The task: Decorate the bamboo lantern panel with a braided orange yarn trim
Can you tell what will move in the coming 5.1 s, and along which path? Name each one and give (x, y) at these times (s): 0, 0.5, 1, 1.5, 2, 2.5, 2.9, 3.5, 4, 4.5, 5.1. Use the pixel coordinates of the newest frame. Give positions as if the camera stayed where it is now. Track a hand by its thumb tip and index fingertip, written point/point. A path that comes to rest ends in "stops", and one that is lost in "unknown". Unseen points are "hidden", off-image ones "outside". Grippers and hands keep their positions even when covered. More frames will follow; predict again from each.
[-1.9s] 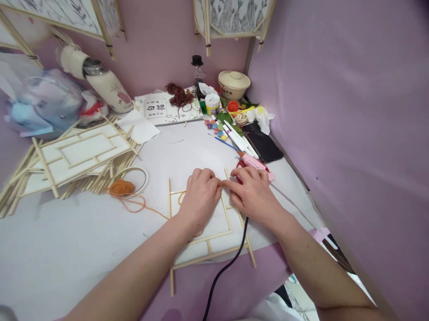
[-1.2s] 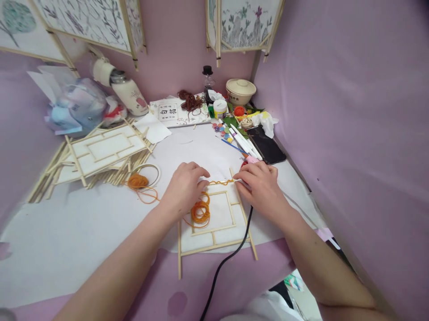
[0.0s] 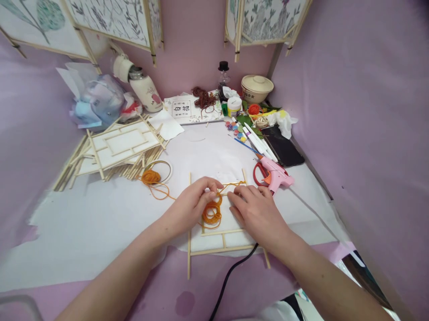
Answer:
pink hot glue gun: (276, 174) (276, 174) (276, 174) (276, 174) (276, 174) (276, 174) (276, 174) (273, 177) (290, 175) (266, 173) (271, 182)
orange yarn strand with coiled length: (212, 210) (217, 208) (238, 184) (237, 184) (240, 182) stops
left hand: (214, 191)/(215, 197) (210, 216)/(214, 223) (234, 187)/(230, 189) (232, 186)/(231, 191) (237, 187)/(235, 192) (238, 187)/(235, 191) (239, 189)/(238, 192) (239, 190)/(237, 192) (238, 189)/(237, 192) (236, 190)/(235, 193) (236, 193)/(234, 201)
right hand: (233, 204)/(230, 199) (242, 207)/(235, 199) (250, 179)/(249, 183) (243, 180)/(242, 184) (247, 179)/(246, 181) (253, 190)/(241, 181) (264, 189)/(257, 186) (265, 183)/(273, 198) (264, 192)/(271, 179) (257, 186)/(261, 186) (268, 193)/(270, 204)

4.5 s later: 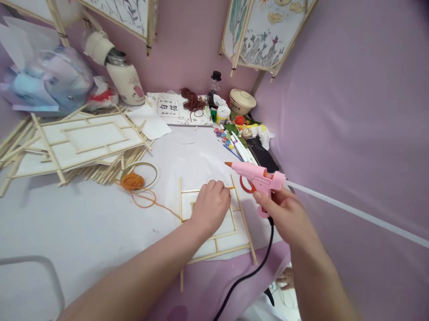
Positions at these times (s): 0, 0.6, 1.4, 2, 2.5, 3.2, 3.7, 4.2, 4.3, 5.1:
pink hot glue gun: (260, 180) (259, 183) (254, 185) (255, 186) (255, 187) (259, 187) (254, 187) (253, 187) stops
left hand: (228, 195)/(225, 198) (226, 198)/(225, 205) (229, 200)/(227, 206) (231, 201)/(229, 208) (228, 197)/(225, 199) (229, 197)/(225, 205) stops
right hand: (254, 191)/(254, 192) (259, 197)/(258, 207) (256, 197)/(258, 211) (255, 197)/(258, 211) (256, 198)/(260, 212) (258, 198)/(261, 212) (254, 198)/(257, 211) stops

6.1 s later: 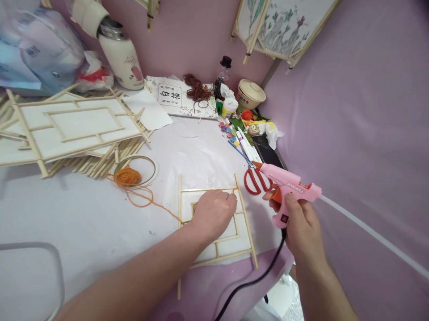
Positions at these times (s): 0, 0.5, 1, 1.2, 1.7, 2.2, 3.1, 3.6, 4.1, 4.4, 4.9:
pink hot glue gun: (288, 187) (274, 181) (269, 186) (269, 185) (273, 182) stops
bamboo lantern panel: (214, 226) (213, 225) (213, 224) (214, 224) (216, 225) (216, 226) (216, 227) (217, 226) (216, 225) (209, 226) (184, 207)
orange yarn strand with coiled length: (234, 191) (234, 189) (235, 189) (235, 189) (237, 188) (209, 224) (206, 223) (207, 221) (205, 223) (200, 223) (176, 210)
left hand: (232, 200)/(227, 208) (229, 195)/(226, 199) (230, 195)/(226, 196) (230, 194)/(227, 195) (232, 187)/(226, 188) (232, 182)/(229, 184) (232, 176)/(230, 178) (230, 176)/(229, 179) (230, 177)/(228, 180) (225, 176)/(225, 179) (201, 165)/(202, 166)
right hand: (287, 191)/(273, 193) (270, 186)/(268, 187) (272, 186)/(266, 204) (272, 189)/(266, 204) (253, 199)/(243, 189) (248, 201)/(239, 193) (247, 201)/(238, 191) (251, 195)/(241, 188) (245, 196)/(251, 199) (242, 200)/(243, 210) (221, 177)/(220, 180)

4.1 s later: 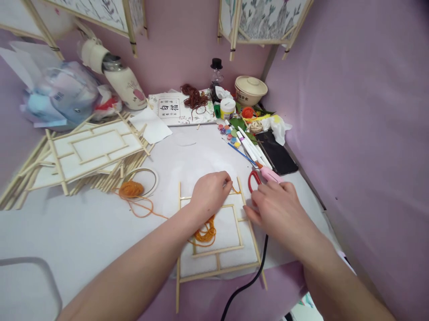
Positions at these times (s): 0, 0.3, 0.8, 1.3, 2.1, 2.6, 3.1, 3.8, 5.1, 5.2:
bamboo lantern panel: (217, 234) (210, 235) (183, 216) stops
orange yarn strand with coiled length: (206, 232) (200, 232) (176, 219) (176, 222) (204, 179) stops
left hand: (229, 181)/(230, 184) (223, 181)/(224, 183) (196, 171)/(199, 172) (199, 173)/(201, 174) (199, 178)/(201, 180) (201, 185)/(200, 193) (200, 187)/(200, 193) (202, 188)/(202, 193) (198, 182)/(199, 184) (197, 178)/(198, 181)
right hand: (247, 201)/(255, 204) (244, 205)/(247, 217) (217, 182)/(218, 186) (216, 183)/(207, 183) (216, 183)/(209, 184) (215, 182)/(209, 183) (216, 181)/(209, 181) (216, 181)/(207, 179) (212, 185)/(208, 184) (212, 185)/(208, 184)

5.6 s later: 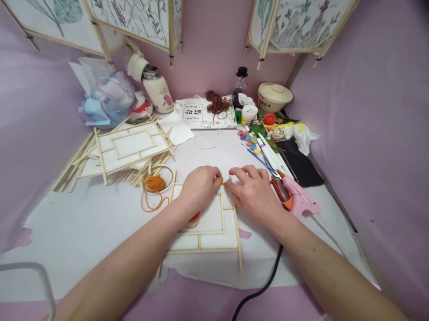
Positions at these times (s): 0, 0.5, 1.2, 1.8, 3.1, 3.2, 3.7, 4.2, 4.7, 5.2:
orange yarn strand with coiled length: (193, 220) (192, 220) (192, 219) (192, 219) (194, 218) (193, 218) (194, 217) (221, 185) stops
left hand: (219, 177)/(220, 180) (220, 177)/(222, 180) (220, 176)/(222, 180) (221, 178)/(222, 181) (220, 177)/(222, 180) (221, 177)/(222, 180) (221, 176)/(223, 180) (217, 185)/(218, 191) stops
right hand: (231, 189)/(227, 188) (231, 189)/(224, 186) (232, 190)/(226, 189) (232, 190)/(226, 188) (232, 191)/(225, 186) (233, 191)/(224, 186) (233, 191)/(224, 187) (234, 189)/(223, 188) (236, 187)/(223, 185) (236, 188)/(222, 181)

